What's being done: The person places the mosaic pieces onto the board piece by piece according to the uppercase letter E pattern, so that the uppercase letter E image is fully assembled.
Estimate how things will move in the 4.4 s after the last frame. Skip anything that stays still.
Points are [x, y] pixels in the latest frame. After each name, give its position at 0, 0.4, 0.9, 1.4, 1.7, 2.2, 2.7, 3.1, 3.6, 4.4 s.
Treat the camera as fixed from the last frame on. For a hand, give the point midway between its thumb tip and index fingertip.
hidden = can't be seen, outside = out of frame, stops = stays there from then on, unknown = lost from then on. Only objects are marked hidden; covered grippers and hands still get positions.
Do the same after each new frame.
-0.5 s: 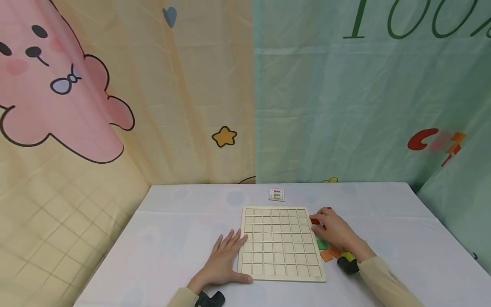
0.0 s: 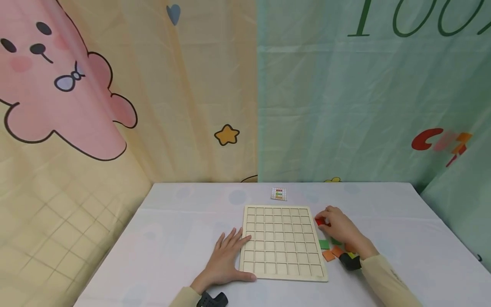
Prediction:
red square tile: [320, 221] [322, 223] [319, 220] [278, 219] [270, 218] stops
right hand: [317, 224] [321, 227] [316, 223] [278, 219] [270, 218] [270, 218] [270, 219] [273, 220] [290, 216] [327, 214]

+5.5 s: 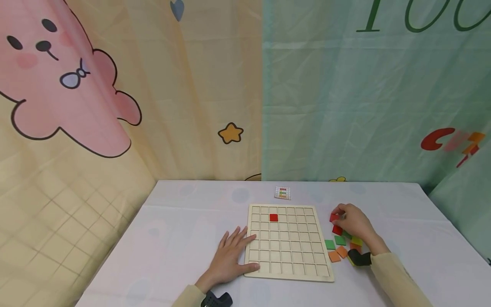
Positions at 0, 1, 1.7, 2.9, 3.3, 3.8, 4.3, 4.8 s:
red square tile: [335, 217] [305, 217] [284, 218] stops
right hand: [333, 221] [305, 219] [285, 217] [285, 220] [293, 223] [319, 226] [336, 230] [334, 231]

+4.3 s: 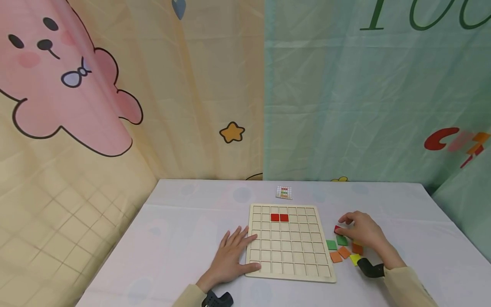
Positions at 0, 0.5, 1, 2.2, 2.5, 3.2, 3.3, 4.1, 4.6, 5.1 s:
red square tile: [338, 229] [336, 226] [332, 226] [294, 218] stops
right hand: [338, 231] [336, 231] [331, 229] [295, 219] [294, 218] [294, 222] [295, 223] [350, 237] [358, 239] [358, 239]

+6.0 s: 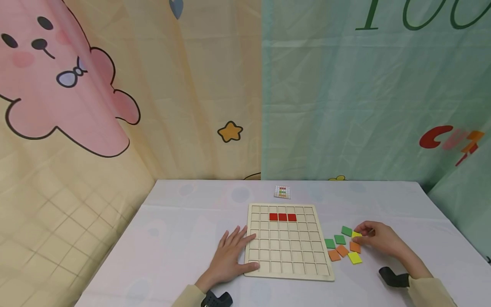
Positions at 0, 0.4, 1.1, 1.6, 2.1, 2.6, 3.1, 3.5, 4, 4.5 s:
yellow square tile: [357, 235] [358, 235] [327, 230] [282, 226] [274, 225] stops
right hand: [354, 237] [356, 238] [324, 234] [283, 226] [274, 226] [276, 232] [312, 233] [347, 234] [348, 233] [342, 231]

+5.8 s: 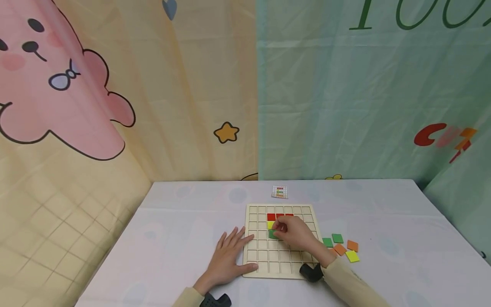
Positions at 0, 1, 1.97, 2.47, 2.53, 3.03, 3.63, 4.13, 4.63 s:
green square tile: [328, 242] [328, 242] [328, 241] [328, 236] [328, 236] [329, 237] [320, 233] [298, 235] [282, 234]
right hand: [273, 235] [275, 239] [325, 245] [327, 240] [327, 240] [327, 240] [317, 237] [297, 238] [282, 235]

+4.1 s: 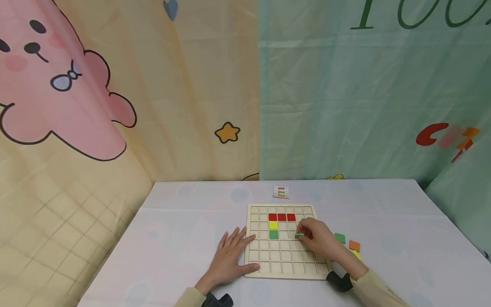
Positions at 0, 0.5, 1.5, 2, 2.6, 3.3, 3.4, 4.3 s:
green square tile: [299, 235] [283, 234] stops
green square tile: [341, 238] [341, 238] [341, 238] [340, 237] [340, 237] [322, 225] [314, 226] [294, 235]
right hand: [298, 238] [283, 235] [285, 238] [323, 235] [340, 241] [320, 228] [313, 228] [294, 235]

